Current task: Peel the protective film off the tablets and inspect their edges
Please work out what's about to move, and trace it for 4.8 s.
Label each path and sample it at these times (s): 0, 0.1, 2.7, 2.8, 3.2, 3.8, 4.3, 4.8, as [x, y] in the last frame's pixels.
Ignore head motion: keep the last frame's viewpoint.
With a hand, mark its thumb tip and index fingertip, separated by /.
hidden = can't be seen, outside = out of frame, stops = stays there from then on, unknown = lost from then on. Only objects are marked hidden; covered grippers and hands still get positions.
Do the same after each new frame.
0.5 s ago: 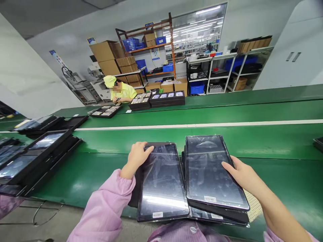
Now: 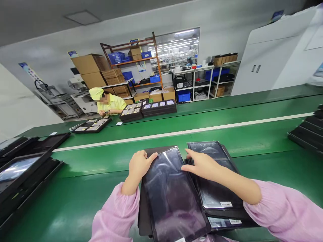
black tablet with protective film: [173, 196] [172, 197] outside outside outside outside outside outside
left hand: [154, 154]/[146, 161] [149, 154]/[139, 163] outside outside outside unknown
right hand: [184, 169]/[184, 159] [177, 173]/[178, 166] unknown

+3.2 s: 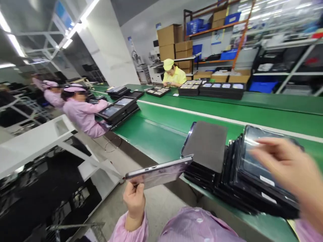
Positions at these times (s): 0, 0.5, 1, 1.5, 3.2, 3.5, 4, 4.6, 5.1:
black tablet with protective film: [160, 171] [163, 196] [174, 196] [178, 199] [182, 211] [181, 190] [156, 187] [162, 193] [158, 200]
left hand: [141, 182]/[137, 179] [138, 200]/[145, 192] [154, 197]/[148, 192] [175, 172]/[181, 175] unknown

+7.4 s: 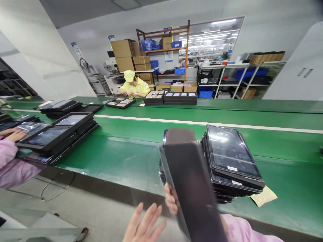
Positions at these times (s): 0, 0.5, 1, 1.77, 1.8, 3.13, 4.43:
black tablet with protective film: [230, 151] [230, 151] [230, 151] [225, 127] [225, 128] [231, 149] [239, 122]
black tablet with protective film: [192, 192] [174, 160] [181, 144] [188, 131] stops
right hand: [169, 174]/[166, 195] [191, 160]/[186, 152] [185, 145]/[186, 141] [249, 121]/[252, 114] [248, 121]/[251, 114] [245, 141]/[243, 137] [293, 133]/[289, 125]

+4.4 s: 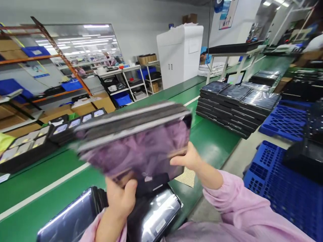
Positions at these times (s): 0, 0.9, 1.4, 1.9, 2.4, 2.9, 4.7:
black tablet with protective film: [141, 151] [186, 154] [198, 155] stops
black tablet with protective film: [68, 220] [68, 220] outside outside outside outside [78, 232]
black tablet with protective film: [157, 214] [157, 214] [157, 214] [157, 214] [157, 214] [157, 214] [148, 198]
left hand: [130, 178]/[126, 168] outside outside outside outside unknown

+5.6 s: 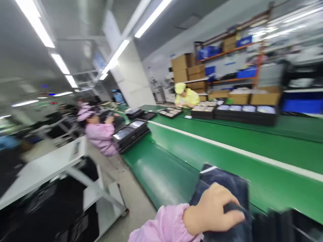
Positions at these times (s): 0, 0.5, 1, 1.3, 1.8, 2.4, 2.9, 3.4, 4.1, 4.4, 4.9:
black tablet with protective film: [222, 195] [215, 183] [196, 190] [215, 205] [240, 173] [236, 219] [227, 215] [228, 178] [244, 210] [241, 201] [243, 200]
black tablet with protective film: hidden hidden hidden [217, 203] [232, 191] [235, 231] [228, 227] [230, 187] [233, 203] [231, 195] [234, 194]
left hand: [242, 222]/[235, 210] [213, 197]/[201, 194] [201, 181]/[199, 181] [200, 180]/[200, 174] [208, 175]/[206, 168] [201, 216]/[208, 196] [198, 207]/[203, 193] [208, 156]/[207, 164] [234, 160]/[235, 152] stops

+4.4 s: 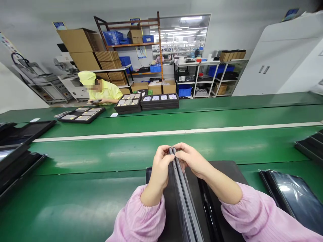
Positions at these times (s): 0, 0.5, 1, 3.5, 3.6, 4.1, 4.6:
black tablet with protective film: [188, 195] [190, 194] [197, 208] [207, 185] [201, 181] [202, 172] [203, 168]
black tablet with protective film: [182, 198] [184, 197] [189, 210] [198, 200] [193, 195] [191, 194] [192, 189]
left hand: [172, 156]/[170, 150] [174, 156]/[172, 150] [177, 160]/[173, 149] [171, 165]/[169, 159] [166, 163]/[163, 162] [165, 161]/[163, 159] [167, 158]/[165, 158]
right hand: [176, 157]/[172, 152] [178, 156]/[174, 152] [180, 162]/[175, 150] unknown

